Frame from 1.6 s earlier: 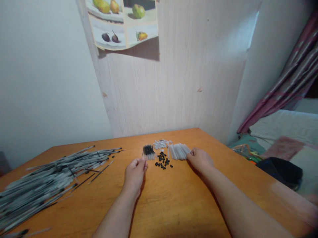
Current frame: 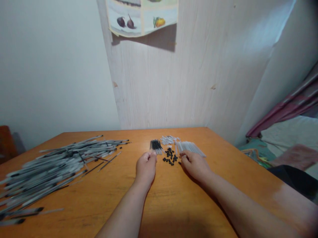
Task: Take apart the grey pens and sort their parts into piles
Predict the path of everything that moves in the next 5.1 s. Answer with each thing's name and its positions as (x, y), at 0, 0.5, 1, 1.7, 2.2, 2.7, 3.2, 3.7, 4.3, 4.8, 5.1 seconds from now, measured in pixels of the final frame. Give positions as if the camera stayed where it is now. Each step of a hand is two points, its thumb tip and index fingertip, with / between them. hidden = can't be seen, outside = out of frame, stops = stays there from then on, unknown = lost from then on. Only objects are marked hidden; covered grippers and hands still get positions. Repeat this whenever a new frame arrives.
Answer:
right hand: (184, 158)/(180, 156) (182, 154)/(181, 157) (183, 159)/(181, 162) (182, 159)/(184, 164) (181, 159)/(177, 158) (179, 159)/(178, 159) (176, 158)/(177, 158) (175, 158)/(176, 158) (172, 162)/(171, 160) stops

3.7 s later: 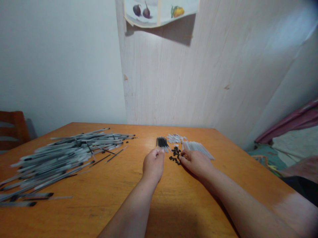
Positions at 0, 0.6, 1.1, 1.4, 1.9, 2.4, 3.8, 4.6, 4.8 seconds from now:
handful of small black pen tips: (178, 158) (176, 158) (176, 159) (176, 159) (175, 158) (175, 158) (186, 160) (185, 161) hidden
right hand: (181, 157)/(183, 157) (179, 161)/(177, 159) (181, 161)/(177, 159) (180, 161)/(176, 159) (180, 162)/(175, 160) (178, 161)/(172, 158) (190, 156)/(186, 158) (187, 159)/(186, 161) (187, 159)/(187, 162)

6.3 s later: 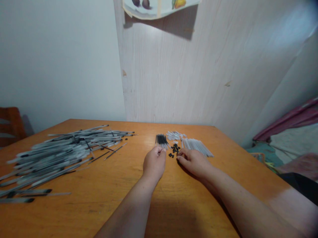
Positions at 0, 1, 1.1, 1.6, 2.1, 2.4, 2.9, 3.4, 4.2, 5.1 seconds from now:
handful of small black pen tips: (178, 157) hidden hidden (186, 160) (187, 160) (187, 161) (187, 160) (186, 159) (186, 161) (189, 163)
left hand: (164, 150)/(165, 156) (165, 152)/(167, 156) (166, 153)/(168, 153) (177, 169)/(179, 155) (186, 174)/(181, 160) (188, 179)/(180, 156) (170, 157)/(174, 152) (171, 157)/(174, 152) (170, 159)/(174, 153) (169, 162)/(173, 155)
right hand: (180, 158)/(179, 159) (174, 159)/(171, 161) (178, 157)/(173, 156) (186, 152)/(182, 151) (190, 156)/(187, 157) (190, 159)/(186, 161) (190, 161)/(186, 162) (187, 161)/(186, 162) (188, 162)/(189, 161) (195, 170)/(191, 166)

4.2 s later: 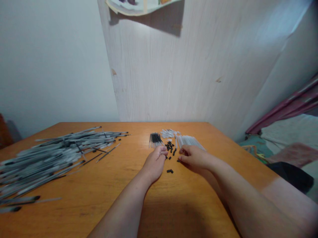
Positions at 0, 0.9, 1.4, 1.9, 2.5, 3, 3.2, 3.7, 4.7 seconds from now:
left hand: (163, 157)/(167, 151) (163, 160)/(167, 153) (164, 172)/(167, 163) (176, 175)/(168, 156) (177, 170)/(180, 158) (177, 169)/(180, 159) (177, 170)/(179, 160) stops
right hand: (181, 159)/(182, 158) (188, 166)/(184, 162) (183, 169)/(179, 166) (179, 168)/(178, 164) (181, 157)/(174, 156) (181, 156)/(173, 155) (182, 154)/(175, 152) (180, 149)/(175, 146) (180, 151)/(175, 150)

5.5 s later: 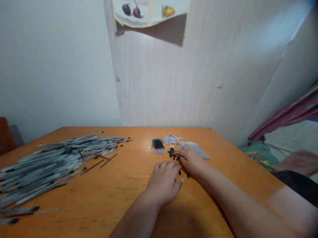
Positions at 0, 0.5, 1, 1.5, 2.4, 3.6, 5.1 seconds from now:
right hand: (181, 156)/(175, 155) (180, 156)/(175, 156) (178, 158)/(171, 155) (179, 156)/(175, 155) (181, 154)/(177, 156) (181, 151)/(177, 148) (179, 155)/(173, 145)

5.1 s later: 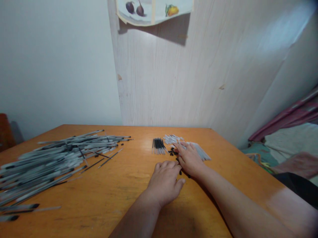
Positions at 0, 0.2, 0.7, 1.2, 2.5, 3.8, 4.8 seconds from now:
left hand: (184, 182)/(184, 171) (184, 182)/(184, 170) (184, 181)/(184, 170) (184, 181)/(183, 171) (184, 182)/(182, 172) (184, 182)/(184, 169) (178, 180)/(169, 156)
right hand: (180, 155)/(174, 145) (180, 155)/(174, 144) (181, 156)/(174, 145) (181, 155)/(173, 144) (181, 157)/(172, 146) (184, 151)/(179, 141) (185, 167)/(183, 166)

